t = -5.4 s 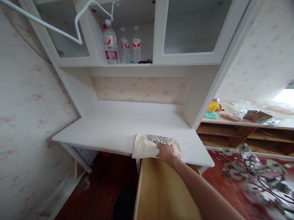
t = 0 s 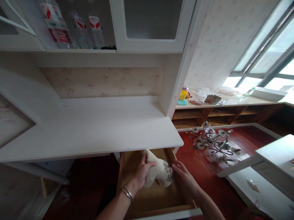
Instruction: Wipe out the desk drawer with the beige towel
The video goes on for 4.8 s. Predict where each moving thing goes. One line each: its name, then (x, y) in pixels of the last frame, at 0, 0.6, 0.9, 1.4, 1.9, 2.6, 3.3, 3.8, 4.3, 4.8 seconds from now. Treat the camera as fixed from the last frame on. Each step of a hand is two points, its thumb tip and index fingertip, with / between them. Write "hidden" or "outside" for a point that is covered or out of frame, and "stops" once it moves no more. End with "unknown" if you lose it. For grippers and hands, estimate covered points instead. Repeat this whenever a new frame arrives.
beige patterned towel: (158, 170) (151, 181) (149, 172) (146, 188) (145, 184) (153, 192) (164, 168) (148, 181) (132, 195) (139, 200)
white-fronted wooden desk drawer: (155, 186) (155, 186) (155, 186) (155, 186) (155, 186) (155, 186) (155, 186) (148, 185) stops
left hand: (155, 163)/(152, 156) (142, 176)/(144, 163) (140, 176)/(142, 164) (141, 173)/(142, 163) (140, 170)/(137, 158) (138, 170)/(140, 166) (126, 191)/(129, 187) (119, 207)/(123, 208) (116, 208)/(121, 207) (117, 206)/(121, 211)
right hand: (173, 165)/(172, 161) (163, 171)/(166, 157) (162, 176)/(164, 158) (160, 181)/(156, 166) (157, 191)/(154, 168) (166, 166)/(165, 162) (166, 170)/(164, 164) unknown

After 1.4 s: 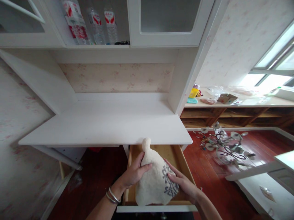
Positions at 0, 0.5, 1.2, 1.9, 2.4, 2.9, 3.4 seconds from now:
beige patterned towel: (155, 179) (154, 175) (162, 183) (172, 163) (156, 174) (140, 184) (147, 190)
left hand: (151, 164)/(151, 155) (151, 161)/(146, 151) (148, 162)/(150, 159) (136, 180)/(138, 177) (129, 193)/(132, 194) (127, 193)/(130, 193) (127, 192)/(130, 196)
right hand: (169, 174)/(164, 160) (166, 182)/(163, 162) (175, 161)/(174, 157) (175, 165)/(172, 159) unknown

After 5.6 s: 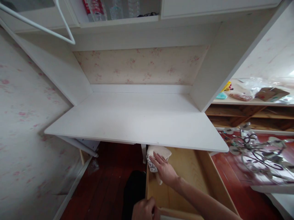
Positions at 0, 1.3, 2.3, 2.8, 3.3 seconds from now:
beige patterned towel: (158, 158) (168, 154) (198, 155) (212, 184) (204, 205)
right hand: (162, 173)/(150, 157) (167, 160)/(161, 150) (197, 162)/(193, 153) (210, 206)/(208, 201) (203, 211)/(196, 206)

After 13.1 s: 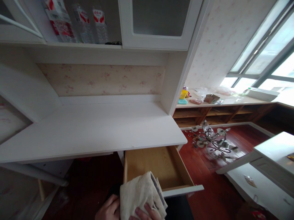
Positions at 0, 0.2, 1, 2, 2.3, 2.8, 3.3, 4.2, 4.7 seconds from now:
beige patterned towel: hidden hidden (196, 181) (154, 194) (147, 192) (134, 196) (147, 193) (179, 179) (197, 170)
white-fronted wooden desk drawer: hidden (154, 168) (152, 168) (156, 162) (156, 163) (156, 163) (157, 164) (155, 163) (152, 164)

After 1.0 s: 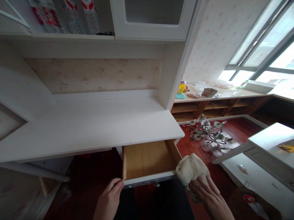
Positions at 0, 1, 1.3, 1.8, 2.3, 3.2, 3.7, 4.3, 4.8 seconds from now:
beige patterned towel: (192, 172) (152, 185) (146, 184) (132, 189) (145, 184) (175, 170) (193, 162) (210, 165) (194, 135)
white-fronted wooden desk drawer: (150, 162) (154, 156) (154, 157) (153, 157) (155, 157) (153, 156) (150, 158) (154, 159) (153, 151)
left hand: (122, 186)/(124, 181) (123, 173)/(125, 171) (123, 173)/(125, 171) (123, 172)/(125, 172) (122, 173)/(124, 173) (125, 174)/(125, 168) (124, 172)/(124, 162) (133, 169)/(129, 150) (133, 157)/(132, 143)
right hand: (201, 196)/(188, 186) (154, 180)/(154, 179) (149, 177)/(148, 175) (135, 182)/(138, 178) (148, 179)/(149, 179) (176, 167)/(178, 161) (198, 166)/(191, 156) (216, 167)/(211, 157) (196, 135)/(197, 129)

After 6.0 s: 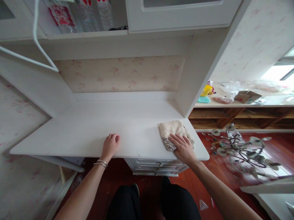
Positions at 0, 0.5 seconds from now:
beige patterned towel: (175, 134) (151, 128)
right hand: (177, 147)/(168, 137) (150, 141)/(146, 131)

